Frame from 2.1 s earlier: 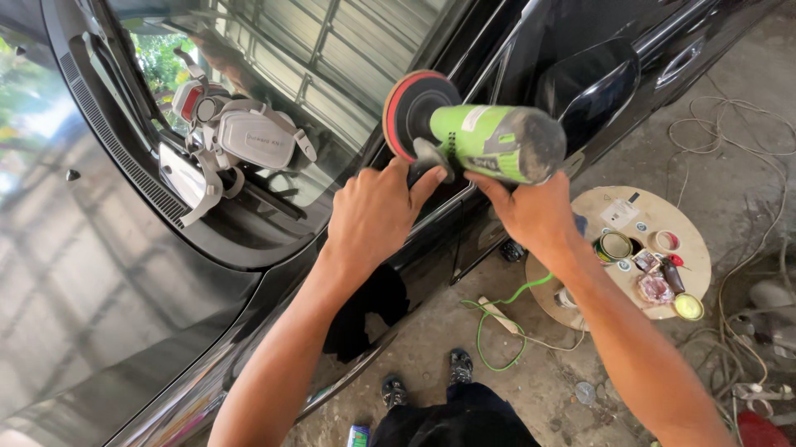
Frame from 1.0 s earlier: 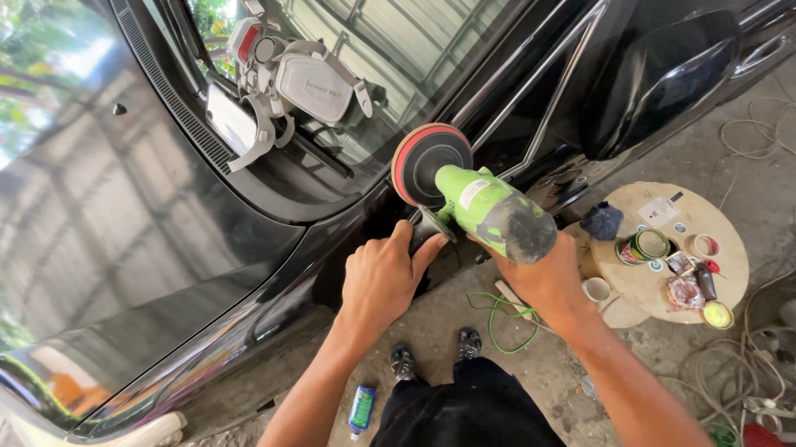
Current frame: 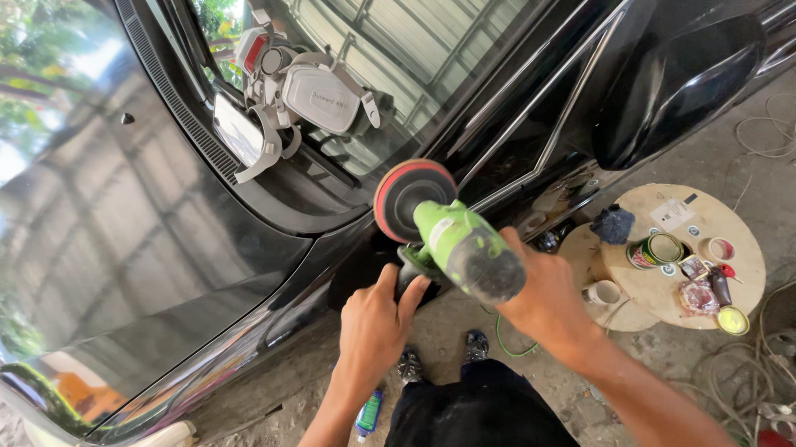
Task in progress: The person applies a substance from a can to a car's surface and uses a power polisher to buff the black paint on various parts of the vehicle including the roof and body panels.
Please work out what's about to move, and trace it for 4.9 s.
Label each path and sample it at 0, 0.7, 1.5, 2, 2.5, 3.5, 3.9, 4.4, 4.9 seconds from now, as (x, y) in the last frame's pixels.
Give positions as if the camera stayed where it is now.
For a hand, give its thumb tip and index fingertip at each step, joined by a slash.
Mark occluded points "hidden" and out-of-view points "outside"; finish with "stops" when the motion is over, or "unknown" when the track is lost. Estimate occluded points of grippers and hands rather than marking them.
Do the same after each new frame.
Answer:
left hand: (427, 279)/(398, 295) (374, 337)/(350, 349) (421, 331)/(390, 344) (395, 358)/(365, 369) (388, 352)/(354, 358) (312, 420)/(285, 428) (360, 397)/(334, 401) (375, 382)/(345, 384) (336, 417)/(312, 416)
right hand: (479, 277)/(499, 255) (428, 328)/(436, 300) (470, 325)/(468, 299) (442, 339)/(448, 305) (435, 337)/(434, 325) (360, 395)/(371, 370) (405, 382)/(408, 358) (414, 367)/(409, 354) (380, 397)/(384, 369)

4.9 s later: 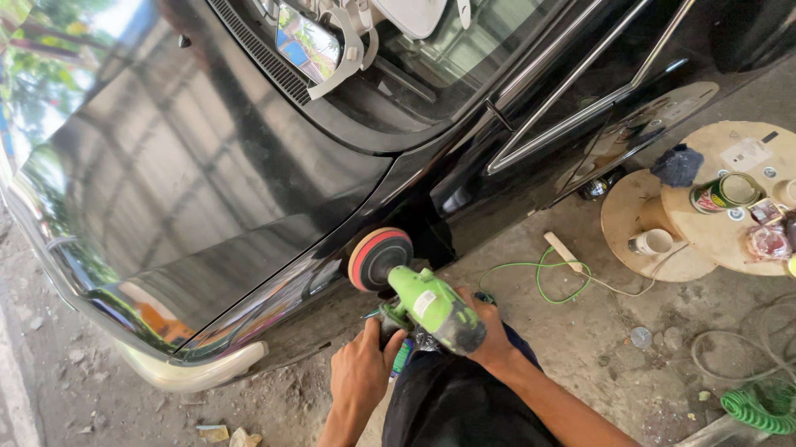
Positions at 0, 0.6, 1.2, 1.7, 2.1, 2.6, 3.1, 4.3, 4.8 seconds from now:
left hand: (403, 332)/(378, 331) (453, 278)/(417, 280) (388, 323)/(354, 332) (321, 361)/(296, 374) (341, 350)/(312, 364) (425, 303)/(387, 319) (416, 269)/(375, 291) (361, 292)/(340, 320) (466, 265)/(419, 284)
right hand: (442, 320)/(447, 293) (495, 283)/(499, 263) (430, 314)/(439, 292) (363, 352)/(367, 325) (386, 339)/(393, 313) (469, 303)/(468, 292) (461, 268)/(472, 247) (422, 298)/(419, 251) (502, 261)/(502, 247)

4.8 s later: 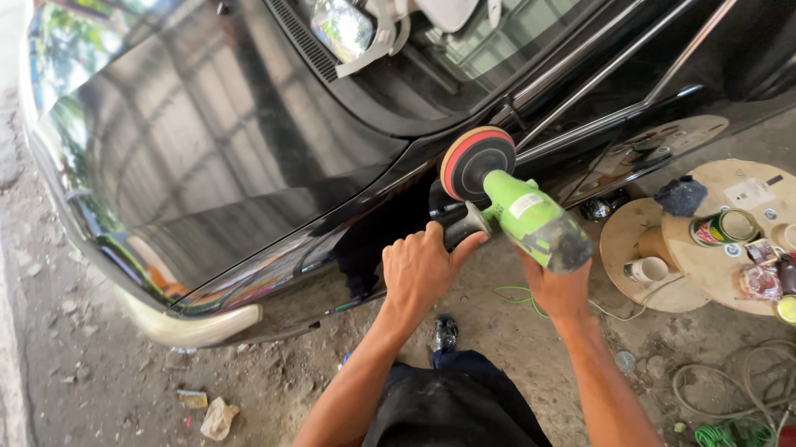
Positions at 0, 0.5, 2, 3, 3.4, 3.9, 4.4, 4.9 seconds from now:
left hand: (482, 239)/(433, 254) (366, 293)/(330, 309) (410, 298)/(371, 302) (325, 335)/(297, 341) (314, 348)/(289, 357) (367, 335)/(336, 341) (437, 298)/(401, 302) (404, 303)/(370, 308)
right hand: (516, 240)/(518, 226) (418, 298)/(423, 286) (448, 302)/(448, 291) (363, 342)/(371, 314) (352, 344)/(357, 319) (404, 336)/(406, 330) (458, 300)/(462, 290) (432, 305)/(432, 294)

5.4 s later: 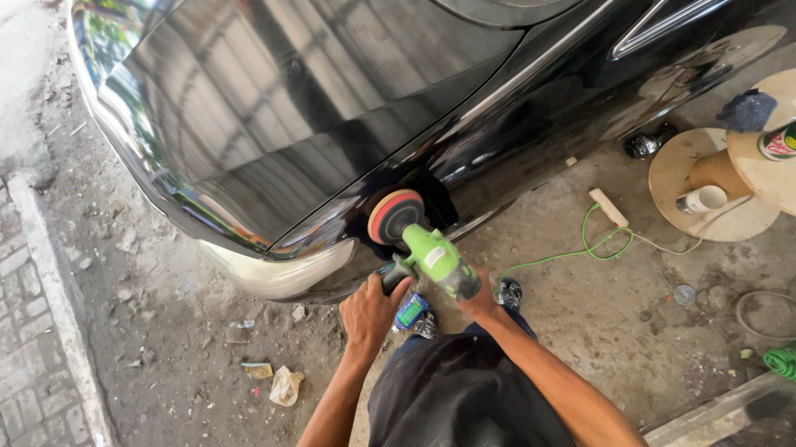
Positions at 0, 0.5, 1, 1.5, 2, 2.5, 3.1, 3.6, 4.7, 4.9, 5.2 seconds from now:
left hand: (410, 282)/(378, 293) (497, 236)/(459, 245) (514, 220)/(475, 228) (424, 268)/(392, 281) (459, 253)/(426, 267) (546, 205)/(505, 215) (456, 243)/(423, 257) (455, 248)/(424, 265) (615, 175)/(571, 189) (565, 197)/(526, 213) (490, 229)/(460, 248)
right hand: (442, 285)/(445, 268) (518, 243)/(515, 231) (527, 221)/(527, 214) (452, 265)/(456, 240) (482, 251)/(480, 244) (561, 204)/(564, 195) (480, 244)/(483, 227) (481, 245)/(485, 229) (628, 173)/(630, 164) (576, 200)/(574, 190) (513, 224)/(517, 213)

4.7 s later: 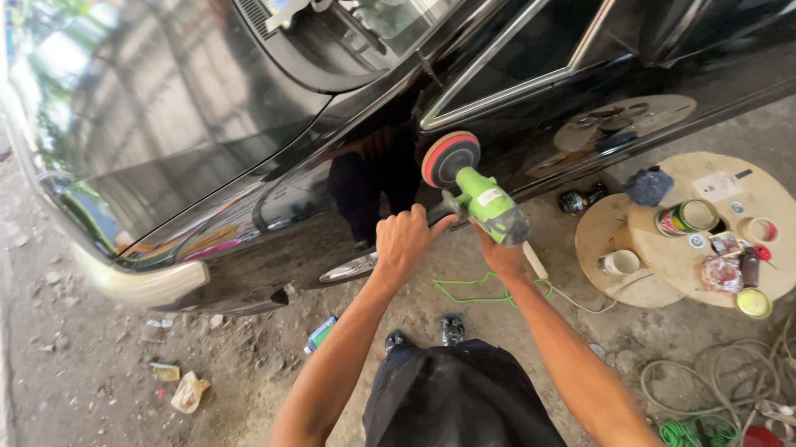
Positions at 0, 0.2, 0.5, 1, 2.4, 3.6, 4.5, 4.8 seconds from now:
left hand: (454, 220)/(416, 227) (407, 233)/(372, 244) (335, 254)/(304, 269) (339, 249)/(308, 267) (412, 227)/(378, 241) (510, 196)/(468, 204) (323, 281)/(297, 299) (316, 279)/(290, 297)
right hand: (472, 220)/(475, 211) (434, 238)/(433, 228) (371, 253)/(376, 242) (374, 246)/(381, 229) (439, 235)/(443, 224) (522, 199)/(526, 191) (355, 272)/(365, 260) (349, 271)/(360, 258)

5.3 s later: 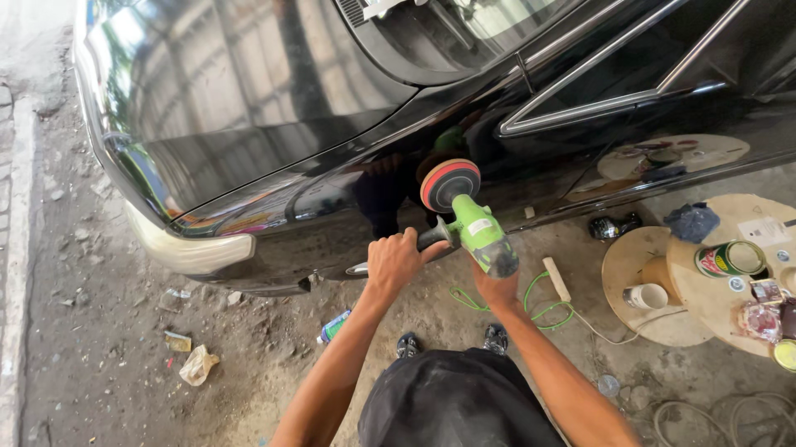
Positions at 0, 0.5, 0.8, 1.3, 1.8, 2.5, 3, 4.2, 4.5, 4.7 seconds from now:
left hand: (444, 246)/(407, 249) (354, 272)/(326, 279) (376, 272)/(347, 276) (392, 273)/(362, 272) (373, 280)/(345, 287) (503, 249)/(468, 247) (555, 231)/(517, 229) (583, 215)/(541, 216) (576, 211)/(531, 217) (587, 198)/(541, 204)
right hand: (469, 254)/(468, 246) (388, 273)/(392, 249) (409, 273)/(412, 252) (418, 277)/(424, 264) (408, 275)/(410, 267) (512, 257)/(519, 248) (557, 241)/(560, 234) (582, 225)/(589, 216) (576, 224)/(586, 211) (596, 205)/(609, 188)

